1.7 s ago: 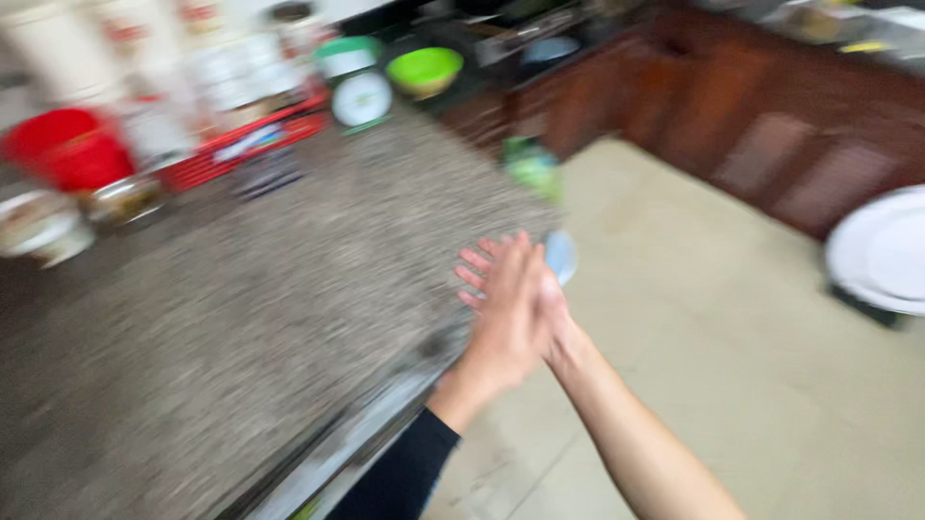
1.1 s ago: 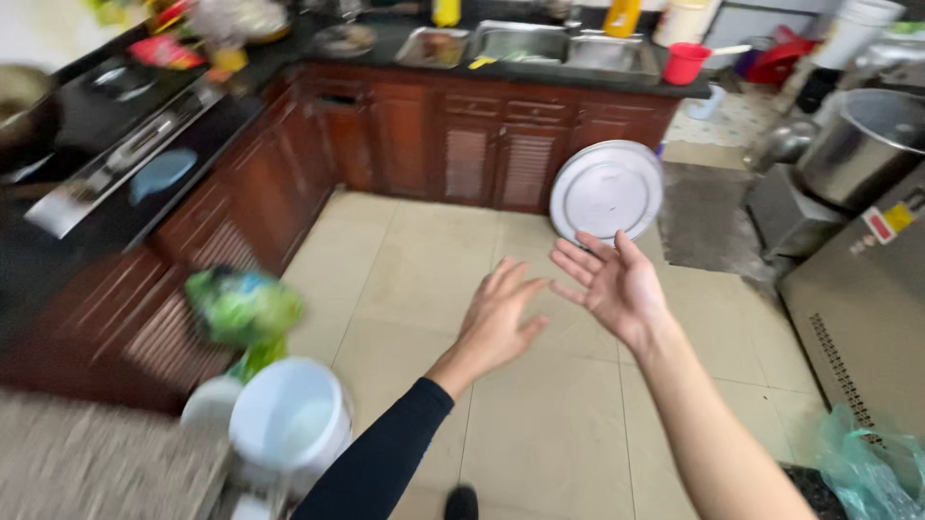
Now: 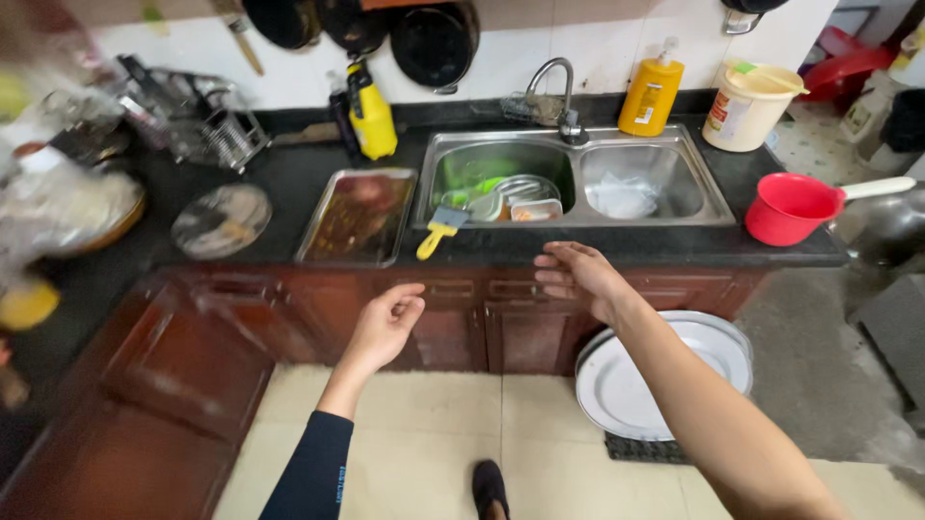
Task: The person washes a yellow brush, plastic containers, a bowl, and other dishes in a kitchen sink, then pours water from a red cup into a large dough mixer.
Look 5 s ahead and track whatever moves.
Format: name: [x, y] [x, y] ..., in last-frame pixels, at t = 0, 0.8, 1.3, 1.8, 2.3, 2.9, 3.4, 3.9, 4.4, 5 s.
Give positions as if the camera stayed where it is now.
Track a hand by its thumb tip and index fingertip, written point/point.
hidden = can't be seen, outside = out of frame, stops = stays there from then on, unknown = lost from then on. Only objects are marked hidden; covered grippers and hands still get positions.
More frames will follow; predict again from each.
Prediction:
chrome gooseneck faucet: [561, 98] [561, 98] [561, 98] [541, 74] [545, 120] [546, 100] stops
left hand: [421, 304]/[421, 289] [508, 26]/[507, 20] outside [524, 62]/[516, 68] [511, 128]/[521, 133] [519, 117]/[514, 121] [527, 122]/[525, 126] [524, 106]/[520, 111] [527, 102]/[524, 106] [521, 109]/[519, 117]
right hand: [557, 246]/[546, 249] outside/[541, 5] outside [565, 108]/[563, 115] [558, 129]/[557, 131] [523, 125]/[513, 129] [531, 117]/[520, 117] [528, 117]/[516, 115] [534, 119]/[524, 115] [524, 114]/[513, 116]

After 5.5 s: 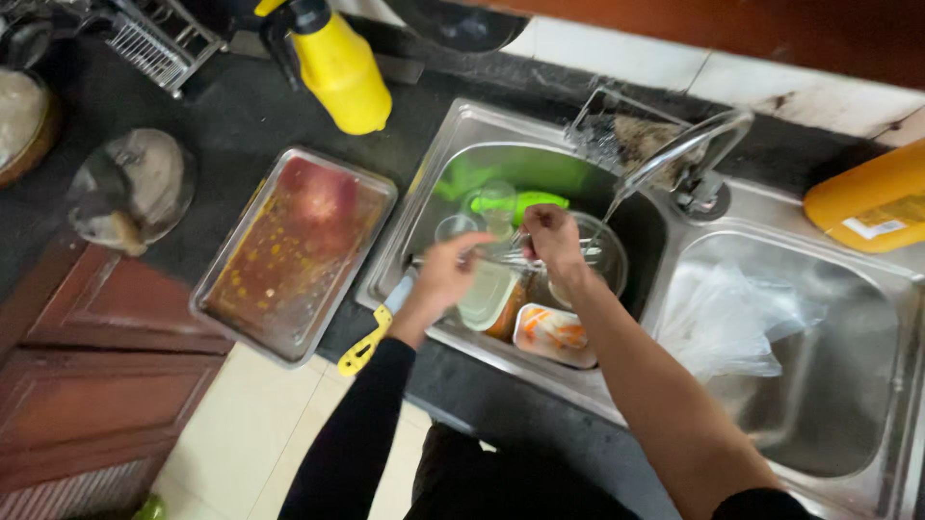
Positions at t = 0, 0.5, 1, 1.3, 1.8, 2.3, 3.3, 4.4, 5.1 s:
yellow-handled metal scraper: [379, 326] [413, 313] [590, 244] [595, 240] [576, 244] [581, 243] [577, 227] [575, 227] [582, 236]
left hand: [478, 255]/[491, 241] [394, 338]/[386, 278] [558, 270]/[563, 252] [560, 271]/[566, 251] [558, 273]/[563, 251] [558, 266]/[560, 244] [563, 260]/[556, 239] [561, 258]/[554, 236] [565, 261]/[557, 245]
right hand: [530, 208]/[526, 218] [546, 247]/[541, 242] [575, 269]/[581, 240] [578, 254]/[585, 222] [580, 253]/[587, 231] [591, 243]/[610, 210] [584, 273]/[598, 235] [597, 259]/[615, 226] [598, 268]/[613, 235]

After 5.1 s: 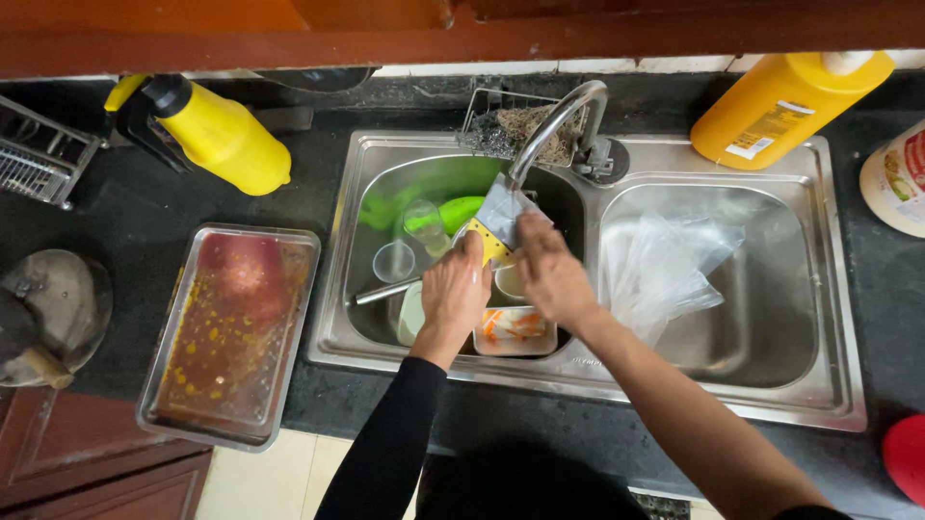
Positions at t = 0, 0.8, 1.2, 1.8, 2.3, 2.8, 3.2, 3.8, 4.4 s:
yellow-handled metal scraper: [494, 231] [490, 225] [483, 230] [487, 229] [498, 256] [491, 258] [494, 257] [493, 247] [493, 240]
left hand: [485, 259]/[473, 247] [487, 264]/[475, 249] [495, 270]/[485, 247] [477, 256]/[456, 229] [508, 269]/[511, 281] [503, 273]/[504, 286] [505, 272]/[502, 288] [498, 263]/[499, 279] [498, 253]/[502, 267]
right hand: [518, 256]/[523, 221] [513, 253]/[521, 217] [501, 234]/[502, 205] [543, 248]/[551, 211] [521, 256]/[515, 218] [512, 248]/[507, 214] [509, 248]/[509, 210] [505, 261]/[501, 233] [530, 263]/[531, 231]

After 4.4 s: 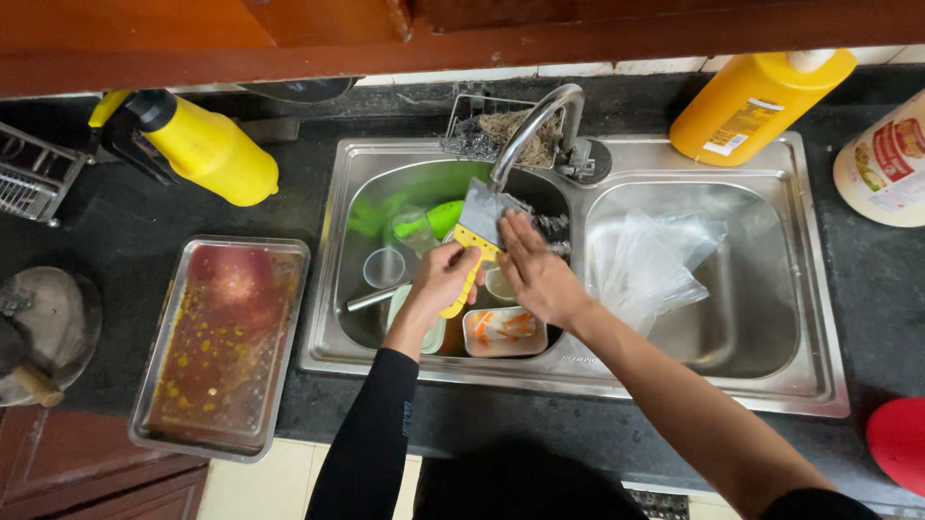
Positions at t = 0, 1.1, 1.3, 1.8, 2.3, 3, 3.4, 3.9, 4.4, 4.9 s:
yellow-handled metal scraper: [476, 238] [447, 248] [445, 255] [394, 223] [358, 302] [476, 391] outside hidden hidden hidden
left hand: [480, 250]/[485, 264] [436, 291]/[440, 247] [440, 287]/[440, 252] [398, 247]/[388, 234] [364, 314]/[362, 305] [452, 378]/[468, 354] outside unknown
right hand: [512, 260]/[512, 229] [586, 170]/[584, 180] [585, 164]/[580, 177] [561, 193]/[558, 198] [539, 325]/[542, 280] outside/[656, 496] outside unknown

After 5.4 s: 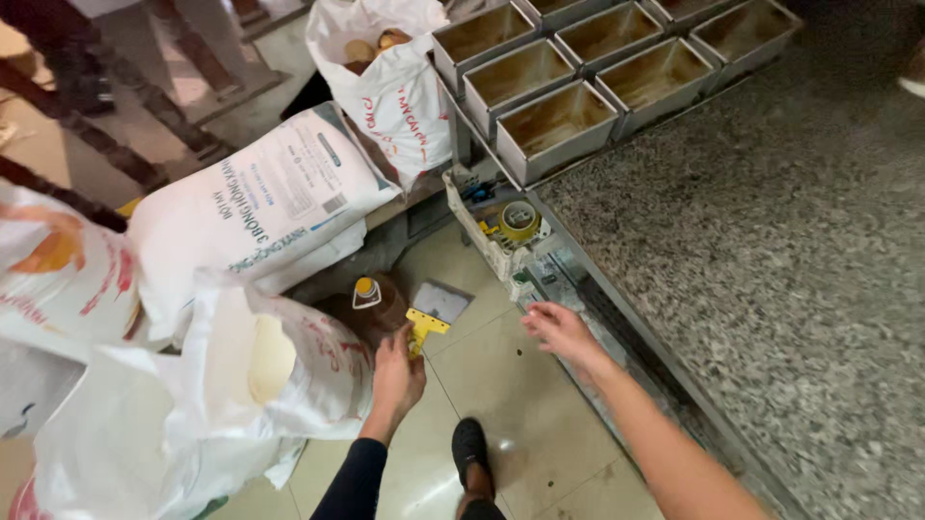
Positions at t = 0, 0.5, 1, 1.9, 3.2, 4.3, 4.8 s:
yellow-handled metal scraper: [431, 318] [493, 243] [438, 256] hidden hidden hidden hidden
left hand: [418, 359]/[410, 322] [478, 275]/[480, 240] [433, 369]/[430, 319] outside unknown
right hand: [533, 315]/[529, 308] [540, 333]/[533, 330] [407, 327]/[420, 306] outside unknown

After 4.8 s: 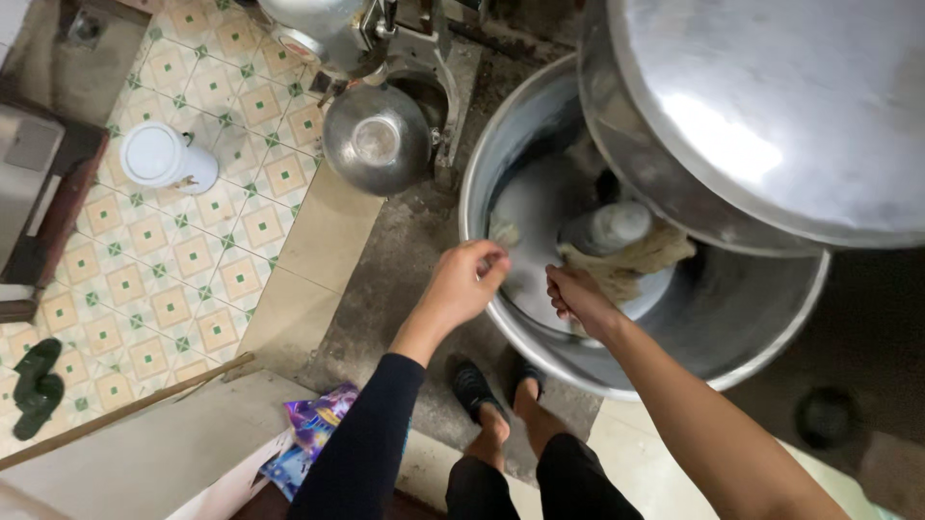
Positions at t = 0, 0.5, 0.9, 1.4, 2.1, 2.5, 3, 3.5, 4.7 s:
lump of pale dough: [624, 260] [558, 218] [564, 239] [573, 230] [546, 315] [577, 308] [596, 300] [662, 467] [662, 467]
left hand: [506, 259]/[502, 251] [502, 230]/[508, 221] [511, 233]/[514, 229] [512, 239]/[518, 230] [507, 246]/[509, 247] [509, 256]/[513, 250] [549, 305]/[543, 302] outside outside
right hand: [549, 267]/[555, 288] [530, 252]/[531, 272] [520, 302]/[529, 314] [539, 275]/[542, 284] [541, 324]/[565, 343] [518, 334]/[522, 327] [587, 317]/[596, 319] outside outside

